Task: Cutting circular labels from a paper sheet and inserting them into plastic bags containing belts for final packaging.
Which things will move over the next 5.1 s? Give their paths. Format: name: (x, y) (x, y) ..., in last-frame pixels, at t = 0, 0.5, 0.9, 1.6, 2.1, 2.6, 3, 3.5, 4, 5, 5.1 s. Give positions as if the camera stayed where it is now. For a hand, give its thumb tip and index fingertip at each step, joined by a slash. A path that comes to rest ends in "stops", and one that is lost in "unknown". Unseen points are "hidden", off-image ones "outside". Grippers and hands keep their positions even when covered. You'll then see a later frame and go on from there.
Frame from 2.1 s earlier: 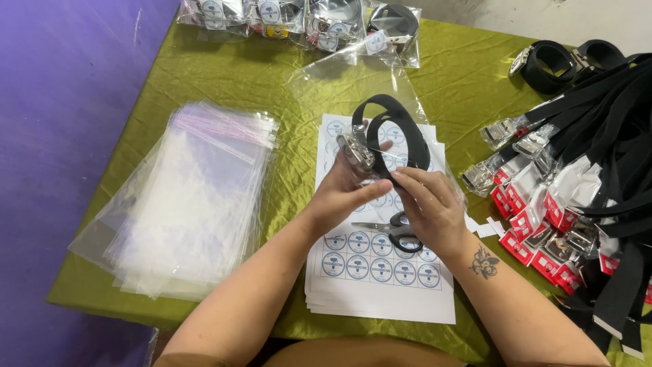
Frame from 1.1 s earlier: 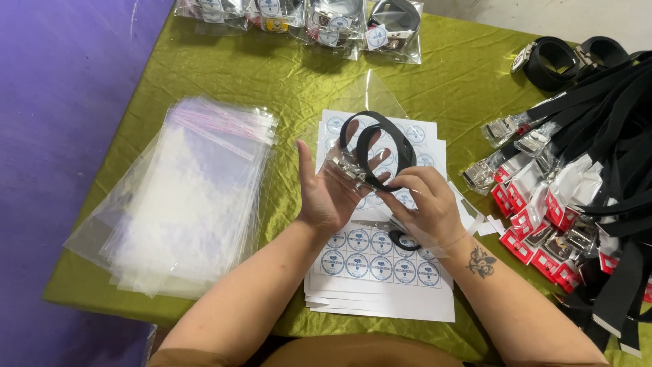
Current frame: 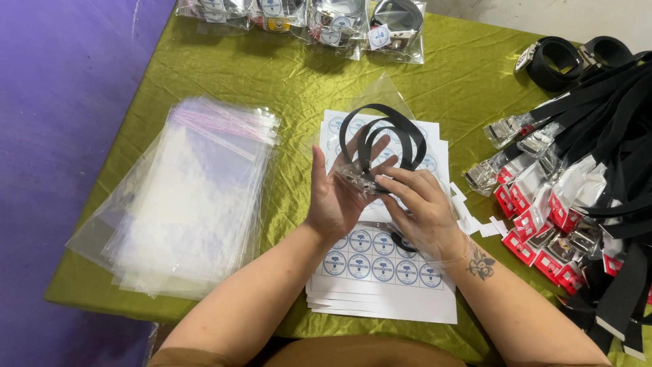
coiled black belt with metal buckle: (381, 149) (377, 146) (372, 148) (377, 154) (373, 149) (373, 149) (385, 141) (392, 138) (369, 118) stops
clear plastic bag: (387, 166) (386, 163) (387, 166) (387, 166) (388, 165) (395, 172) (416, 164) (419, 153) (414, 133) (404, 122) (404, 122)
black-handled scissors: (397, 236) (397, 236) (397, 236) (397, 236) (397, 236) (397, 236) (397, 236) (397, 236) (397, 236) (423, 217) (441, 201)
paper strip of round blue labels: hidden hidden hidden hidden hidden hidden hidden (359, 210) (359, 210) (372, 207) (376, 179)
left hand: (309, 147)/(367, 129) (305, 142)/(360, 123) (314, 143)/(367, 131) (316, 146)/(367, 131) (321, 146)/(364, 134) (328, 147)/(371, 142) (366, 154)/(396, 189) (343, 150)/(343, 128) (335, 165)/(331, 152) (359, 195)/(360, 183) (366, 178)/(369, 167)
right hand: (381, 194)/(376, 177) (385, 190)/(384, 182) (399, 180)/(391, 163) (380, 192)/(384, 175) (379, 192)/(382, 167) (389, 185)/(387, 171) (402, 171)/(399, 164) (411, 170)/(420, 167) (443, 149)/(434, 131) (437, 236)/(426, 222) (451, 228)/(437, 216)

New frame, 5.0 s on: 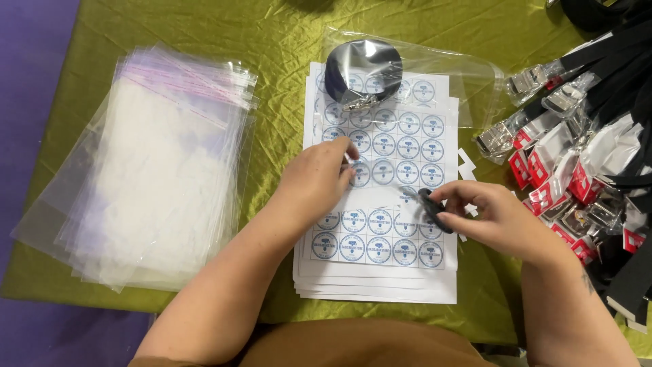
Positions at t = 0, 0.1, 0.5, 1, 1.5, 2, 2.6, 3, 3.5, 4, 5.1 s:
black-handled scissors: (429, 205) (454, 191) (430, 202) (427, 204) stops
paper strip of round blue labels: (367, 183) (372, 153) (374, 137) (391, 153) (393, 159) (390, 154) (388, 155) (386, 158) (389, 165) (387, 165) (391, 176)
left hand: (352, 170)/(354, 155) (360, 152)/(363, 137) (356, 120)/(358, 129) (373, 135)/(375, 147) (378, 141)/(379, 151) (373, 135)/(375, 146) (375, 137)/(373, 146) (377, 140)/(375, 148) (380, 144)/(380, 154) (379, 145)/(379, 155) (387, 154)/(385, 162)
right hand: (442, 216)/(429, 199) (460, 211)/(443, 194) (446, 238)/(416, 226) (432, 238)/(409, 222) (424, 237)/(412, 224) (413, 230)/(417, 229) (413, 226)/(421, 229) stops

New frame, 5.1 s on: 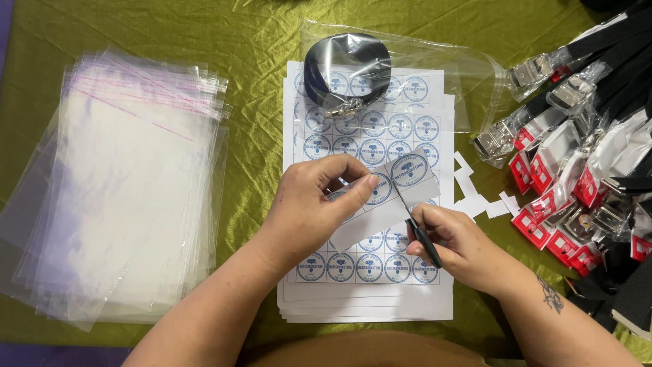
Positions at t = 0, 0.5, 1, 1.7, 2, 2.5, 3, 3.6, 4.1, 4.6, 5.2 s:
black-handled scissors: (416, 226) (413, 232) (416, 239) (415, 241) (415, 240) (414, 240) (417, 245) (414, 240) (431, 209) (415, 230) (414, 237)
paper strip of round blue labels: (377, 200) (368, 216) (365, 224) (369, 228) (368, 228) (371, 233) (371, 241) (371, 240) (355, 261) stops
single round blue label: hidden hidden hidden hidden hidden hidden (403, 203) (404, 201) (360, 158) (362, 179) (375, 193)
left hand: (371, 176)/(371, 183) (362, 196)/(377, 188) (360, 212)/(393, 180) (368, 220)/(399, 187) (369, 221)/(400, 187) (371, 225)/(402, 191) (374, 231)/(402, 194) (372, 229)/(403, 193) (361, 167)/(356, 141) (372, 176)/(364, 180) (386, 192)/(368, 196)
right hand: (405, 241)/(415, 244) (404, 252)/(424, 247) (409, 259)/(432, 251) (409, 261)/(428, 253) (409, 260)/(426, 252) (409, 263)/(422, 254) (409, 266)/(422, 268) (409, 262)/(426, 265) (423, 230)/(442, 227) (424, 256)/(397, 241) (417, 263)/(397, 246)

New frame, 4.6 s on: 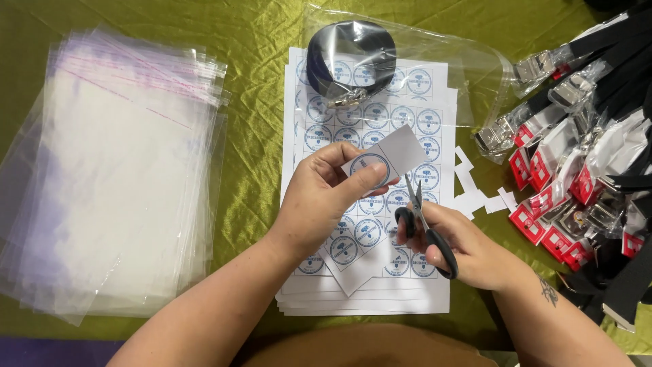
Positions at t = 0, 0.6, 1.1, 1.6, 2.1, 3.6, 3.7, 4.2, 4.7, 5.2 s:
black-handled scissors: (421, 224) (419, 232) (420, 232) (420, 231) (420, 228) (414, 223) (414, 223) (416, 224) (416, 224) (432, 190)
single round blue label: (371, 171) (383, 186) (386, 191) (385, 191) (384, 188) (382, 192) (383, 193) (385, 197) (387, 201) (370, 199)
left hand: (382, 169)/(372, 172) (394, 185)/(375, 189) (397, 189)/(383, 196) (396, 189)/(385, 196) (395, 188)/(382, 192) (389, 179)/(381, 182) (390, 182)/(381, 184) (392, 184)/(383, 189) (393, 187)/(384, 193) (379, 193)/(381, 189)
right hand: (431, 251)/(400, 235) (425, 257)/(401, 240) (427, 257)/(402, 242) (427, 257)/(405, 243) (420, 249)/(409, 246) (409, 245)/(417, 244) (410, 245)/(416, 244) (409, 245)/(415, 244) (408, 244)/(417, 244) (438, 208)/(446, 191)

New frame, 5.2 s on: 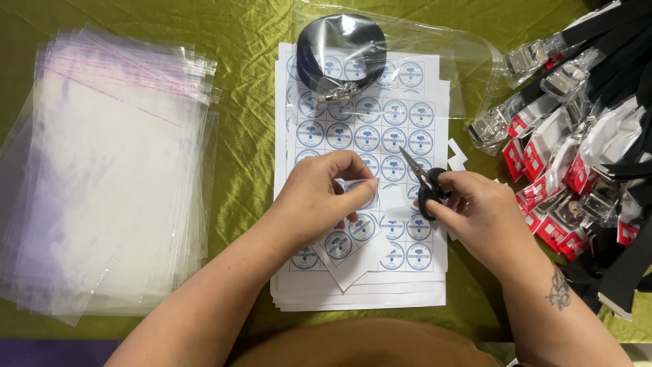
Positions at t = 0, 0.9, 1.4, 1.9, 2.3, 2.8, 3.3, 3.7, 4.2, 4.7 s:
clear plastic bag: (393, 64) (393, 64) (393, 64) (393, 64) (393, 64) (405, 83) (401, 103) (398, 104) (396, 118) (396, 125)
black-handled scissors: (425, 183) (396, 203) stops
single round blue label: (361, 194) (393, 218) (414, 194) (561, 138) (482, 87) (453, 103) (387, 119) (358, 124) (346, 133) (338, 136)
left hand: (369, 188)/(372, 184) (407, 228)/(430, 174) (395, 195)/(392, 204) (328, 127)/(305, 82) (317, 129)/(282, 72) (328, 137)/(304, 84) (339, 140)/(307, 83) (341, 142)/(305, 85) (347, 152)/(307, 85) (349, 154)/(308, 85)
right hand: (432, 202)/(439, 184) (417, 217)/(414, 215) (443, 185)/(419, 196) (569, 133)/(577, 131) (494, 86)/(486, 83) (467, 102)/(458, 99) (402, 127)/(394, 120) (379, 124)/(371, 120) (372, 138)/(361, 129) (360, 141)/(354, 130)

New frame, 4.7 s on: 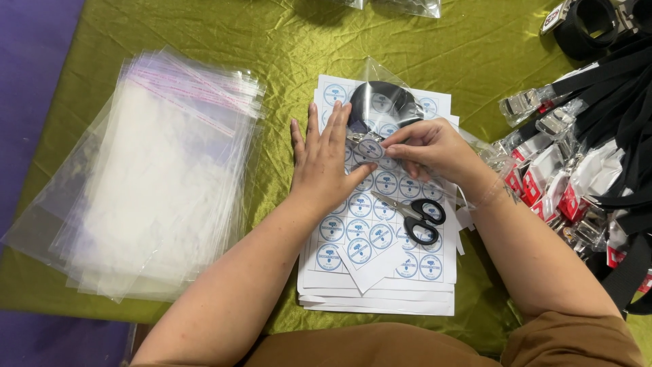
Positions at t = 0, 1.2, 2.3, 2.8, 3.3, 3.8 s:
single round blue label: (369, 150) (364, 131) (364, 129) (354, 127) (350, 127) hidden
left hand: (376, 166)/(346, 106) (361, 155)/(343, 105) (367, 156)/(346, 108) (366, 155)/(344, 107) (365, 154)/(343, 106) (368, 157)/(363, 109)
right hand: (388, 155)/(382, 146) (382, 144)/(381, 142) (393, 160)/(382, 131) (388, 164)/(368, 127) (385, 164)/(362, 128) (391, 169)/(367, 131)

